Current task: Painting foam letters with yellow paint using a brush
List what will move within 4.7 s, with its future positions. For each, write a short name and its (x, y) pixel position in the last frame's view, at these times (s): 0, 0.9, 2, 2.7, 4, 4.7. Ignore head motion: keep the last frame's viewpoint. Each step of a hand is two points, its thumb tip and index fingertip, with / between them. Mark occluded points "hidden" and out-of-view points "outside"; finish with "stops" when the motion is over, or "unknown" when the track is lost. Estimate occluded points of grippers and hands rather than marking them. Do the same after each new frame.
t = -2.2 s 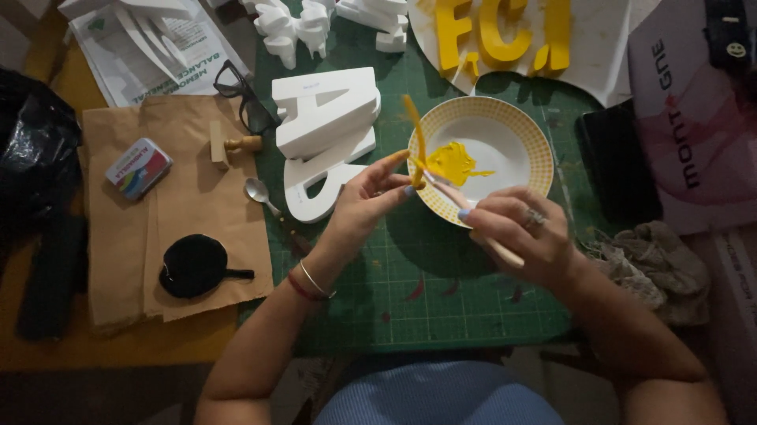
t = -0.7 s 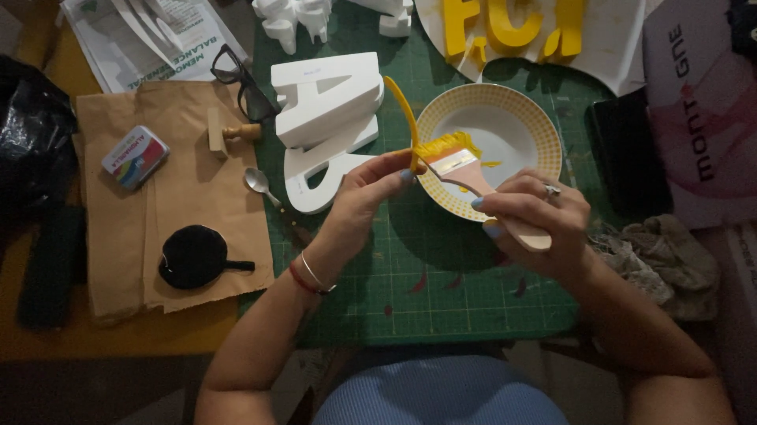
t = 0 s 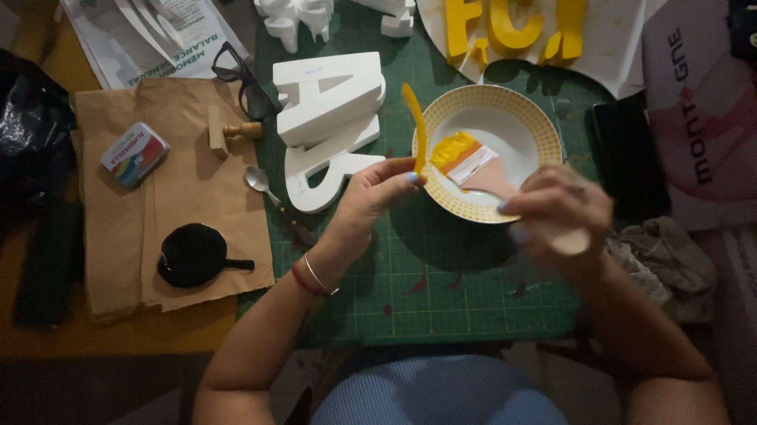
flat paintbrush with wooden handle: (492, 178) (493, 159) (543, 134) (489, 160) (518, 153) (518, 153)
thin curved yellow foam piece: (420, 128) (430, 128) (436, 137) (426, 133) (445, 140) (434, 163)
left hand: (409, 180)/(419, 160) (421, 190)/(426, 169) (415, 189)/(422, 164) (419, 188)/(419, 156) (437, 200)/(416, 144) (438, 200)/(443, 182)
right hand: (516, 219)/(506, 211) (542, 158)/(527, 159) (598, 125)/(585, 129) (514, 161)/(517, 162) (456, 195)/(455, 171) (454, 210)/(457, 189)

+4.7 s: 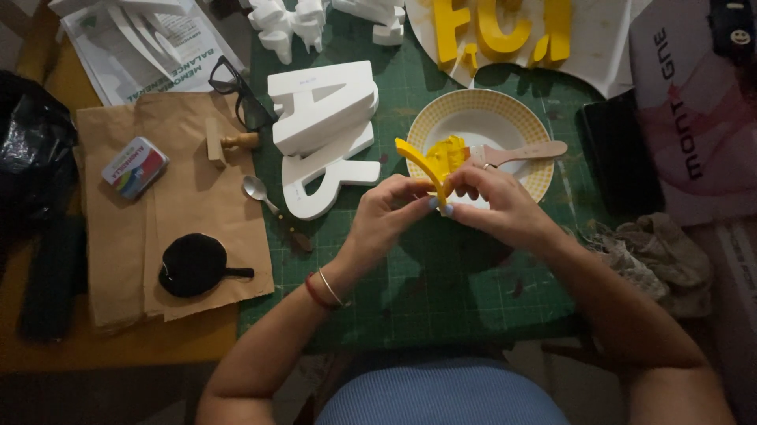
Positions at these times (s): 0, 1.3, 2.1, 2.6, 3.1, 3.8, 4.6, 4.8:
flat paintbrush with wooden handle: (503, 155) (514, 129) (448, 199) (457, 203) (465, 214) (448, 223) (456, 217) (444, 228)
thin curved yellow foam piece: (426, 166) (365, 138) (368, 144) (372, 145) (369, 148) (377, 151) stops
left hand: (430, 203)/(435, 185) (378, 161)/(385, 158) (384, 168)/(391, 165) (391, 169)/(394, 163) (373, 165)/(385, 167) (381, 166)/(391, 175) (383, 170)/(391, 168) (384, 169)/(392, 164)
right hand: (447, 212)/(449, 191) (542, 155)/(534, 130) (465, 243)/(462, 221) (483, 243)/(481, 226) (515, 240)/(497, 235) (493, 249)/(462, 245) (494, 250)/(470, 243) (484, 256)/(456, 253)

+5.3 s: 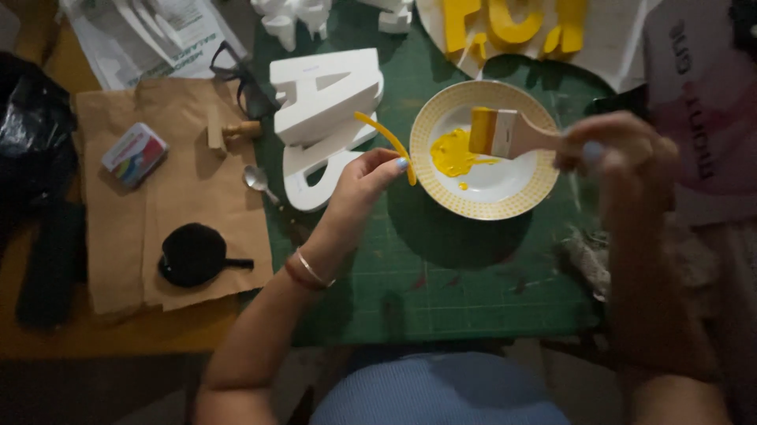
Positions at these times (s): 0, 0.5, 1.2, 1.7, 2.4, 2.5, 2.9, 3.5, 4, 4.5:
flat paintbrush with wooden handle: (535, 137) (527, 141) (517, 152) stops
thin curved yellow foam piece: (392, 138) (472, 41) (507, 15) (506, 9) outside outside outside outside outside outside
left hand: (402, 164)/(408, 157) (484, 72)/(468, 75) (514, 52)/(498, 58) (509, 58)/(484, 71) (507, 12)/(504, 17) (509, 12)/(508, 20) outside/(540, 6) (476, 76)/(477, 51) (412, 177)/(412, 138) (412, 182)/(415, 146)
right hand: (594, 148)/(567, 136) (576, 144)/(570, 129) (532, 24)/(529, 10) (533, 15)/outside (508, 47)/(531, 38) (511, 38)/(533, 31) (547, 9)/(566, 7) outside/(606, 11) outside outside

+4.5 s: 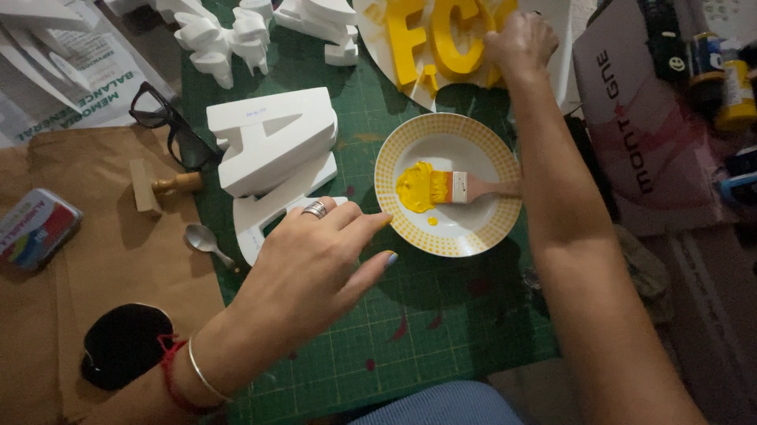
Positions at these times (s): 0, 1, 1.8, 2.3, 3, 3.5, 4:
left hand: (390, 261)/(388, 219) (392, 262)/(390, 224) (390, 261)/(391, 223) (389, 259)/(390, 223) (214, 179)/(207, 142) (204, 207)/(200, 182) (249, 193)/(221, 160)
right hand: (493, 33)/(516, 27) (489, 40)/(512, 38) (487, 41)/(499, 24) (492, 34)/(501, 24) (495, 191)/(488, 161) (494, 210)/(490, 189) (494, 194)/(497, 181)

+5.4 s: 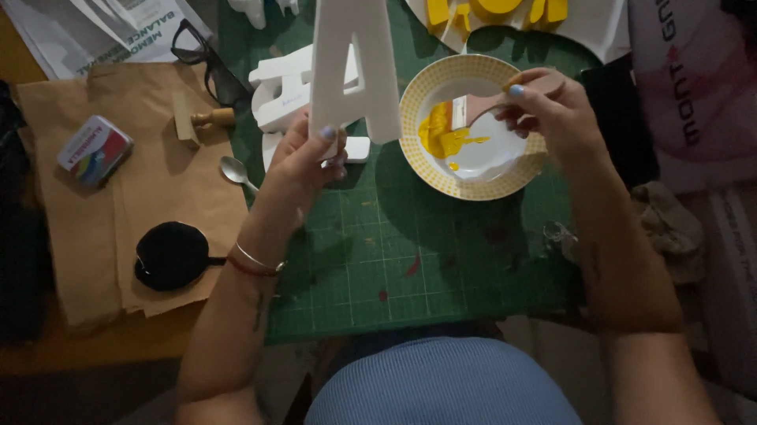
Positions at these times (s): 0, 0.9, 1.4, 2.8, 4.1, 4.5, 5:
flat paintbrush with wooden handle: (487, 105) (550, 63) (540, 81) (652, 67) (527, 94) (545, 91) (575, 91)
foam letter A: (354, 77) (418, 120) (422, 119) (430, 97) (441, 135) stops
left hand: (332, 134)/(338, 105) (387, 167)/(395, 153) (395, 183)/(400, 156) (370, 156)/(376, 124) (411, 187)/(418, 170) (410, 184)/(418, 166) (402, 182)/(411, 165)
right hand: (513, 89)/(510, 87) (592, 66)/(605, 66) (591, 80)/(594, 78) (734, 45)/(708, 47) (577, 91)/(574, 88) (609, 101)/(594, 85) (640, 75)/(629, 74)

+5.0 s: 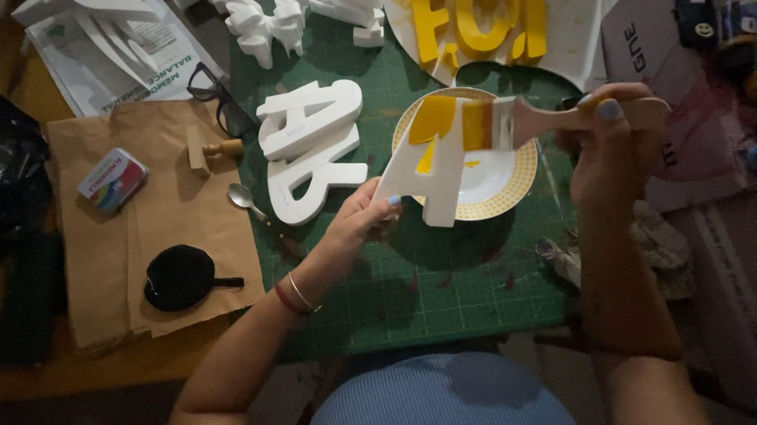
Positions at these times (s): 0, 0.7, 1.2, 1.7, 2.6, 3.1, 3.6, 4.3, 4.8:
flat paintbrush with wooden handle: (544, 120) (572, 122) (555, 144) (533, 148) (505, 189) (501, 172) (551, 125) (520, 131) (502, 178)
foam letter A: (428, 159) (435, 180) (430, 174) (430, 181) (430, 179) (430, 186) (443, 195) (443, 195) (435, 187)
left hand: (396, 204)/(405, 189) (395, 205)/(403, 206) (389, 201)/(396, 204) (392, 208)/(400, 206) (390, 206)/(398, 204) (401, 225)/(407, 206) (404, 235)/(413, 217) (402, 233)/(416, 213) (398, 225)/(406, 215)
right hand: (604, 106)/(595, 104) (646, 84)/(625, 95) (589, 104)/(604, 111) (572, 110)/(554, 125) (540, 156)/(524, 171) (546, 145)/(547, 142) (612, 120)/(601, 111) (565, 107)/(560, 112) (528, 141)/(514, 158)

